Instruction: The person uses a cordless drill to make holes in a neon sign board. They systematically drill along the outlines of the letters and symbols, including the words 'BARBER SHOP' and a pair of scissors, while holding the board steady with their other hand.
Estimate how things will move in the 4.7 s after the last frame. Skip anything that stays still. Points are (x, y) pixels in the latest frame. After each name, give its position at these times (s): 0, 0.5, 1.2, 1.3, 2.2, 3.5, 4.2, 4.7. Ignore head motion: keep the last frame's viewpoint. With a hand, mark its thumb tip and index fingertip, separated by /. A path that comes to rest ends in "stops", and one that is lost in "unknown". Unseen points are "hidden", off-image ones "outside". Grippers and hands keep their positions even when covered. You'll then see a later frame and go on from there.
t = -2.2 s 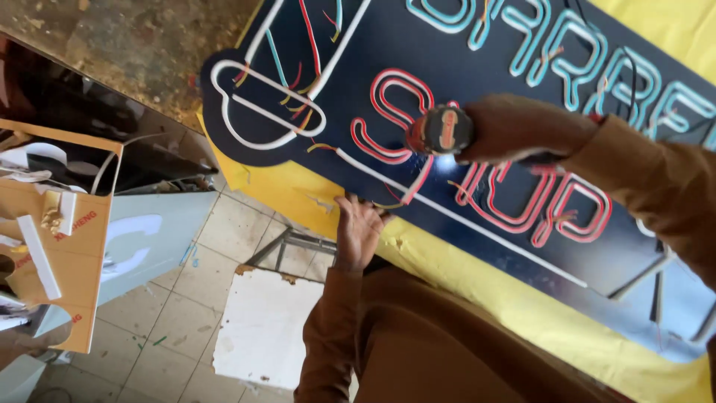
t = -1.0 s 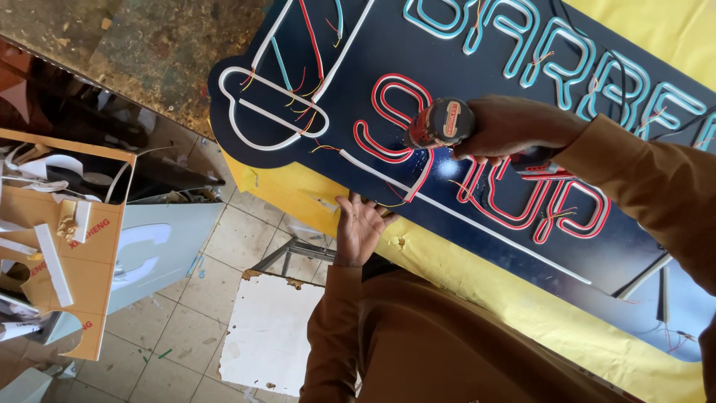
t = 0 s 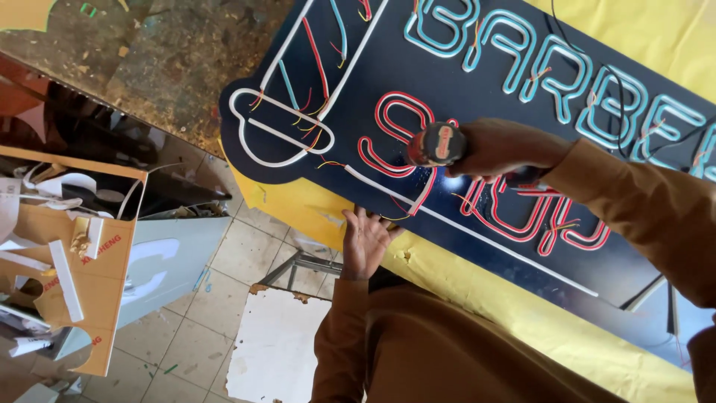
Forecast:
red cordless drill: (440, 146) (496, 138) (438, 162) (426, 166) (372, 161) (364, 159) (369, 163) (370, 163)
left hand: (346, 216)/(364, 193) (348, 212)/(355, 207) (351, 177)/(349, 173) (353, 177)/(349, 176) (367, 181)/(353, 176) (372, 195)/(357, 188) (370, 191)/(358, 187) (369, 189)/(357, 187)
right hand: (449, 174)/(464, 169) (495, 180)/(506, 176) (443, 192)/(434, 185) (427, 199)/(426, 189) (377, 182)/(402, 174) (375, 179)/(394, 165) (375, 183)/(397, 170) (377, 186)/(402, 174)

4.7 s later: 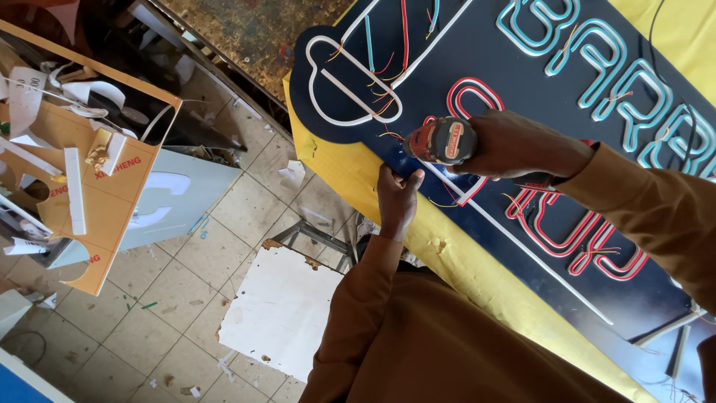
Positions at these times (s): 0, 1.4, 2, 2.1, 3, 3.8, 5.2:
red cordless drill: (445, 141) (451, 135) (521, 137) (521, 141) (443, 101) (428, 106) (395, 88)
left hand: (417, 171)/(402, 166) (419, 172)/(403, 162) (390, 146)/(368, 143) (381, 137)/(373, 149) (371, 108)/(376, 140) (367, 120)/(374, 150) (372, 132)/(378, 153)
right hand: (447, 166)/(474, 160) (455, 165)/(478, 158) (527, 173)/(509, 160) (522, 178)/(502, 147) (435, 137)/(446, 127) (440, 138)/(448, 122) (415, 122)/(430, 118)

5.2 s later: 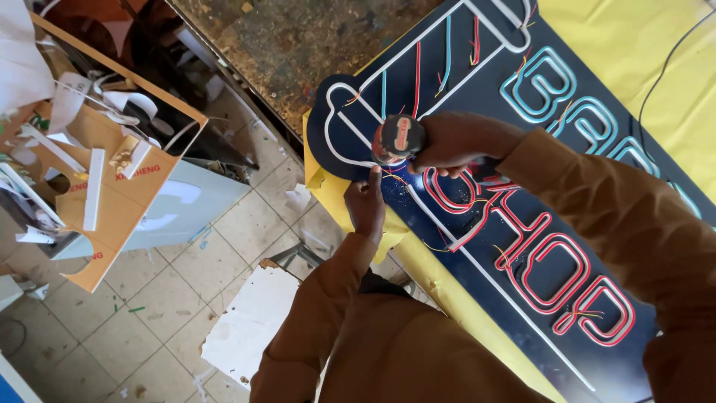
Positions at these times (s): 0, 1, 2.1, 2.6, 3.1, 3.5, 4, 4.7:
red cordless drill: (398, 139) (401, 145) (400, 145) (477, 144) (514, 206) (540, 217) (575, 263) (495, 175)
left hand: (375, 171)/(379, 190) (376, 172)/(379, 191) (377, 172)/(379, 187) (374, 164)/(377, 170) (381, 172)/(368, 182) (378, 181)/(369, 181) (329, 170)/(336, 170) (308, 132)/(322, 121)
right hand: (412, 170)/(427, 168) (409, 175)/(420, 164) (408, 177)/(420, 167) (474, 182)/(470, 169) (485, 236)/(494, 219) (503, 244)/(504, 231) (525, 274)/(530, 265) (454, 186)/(463, 182)

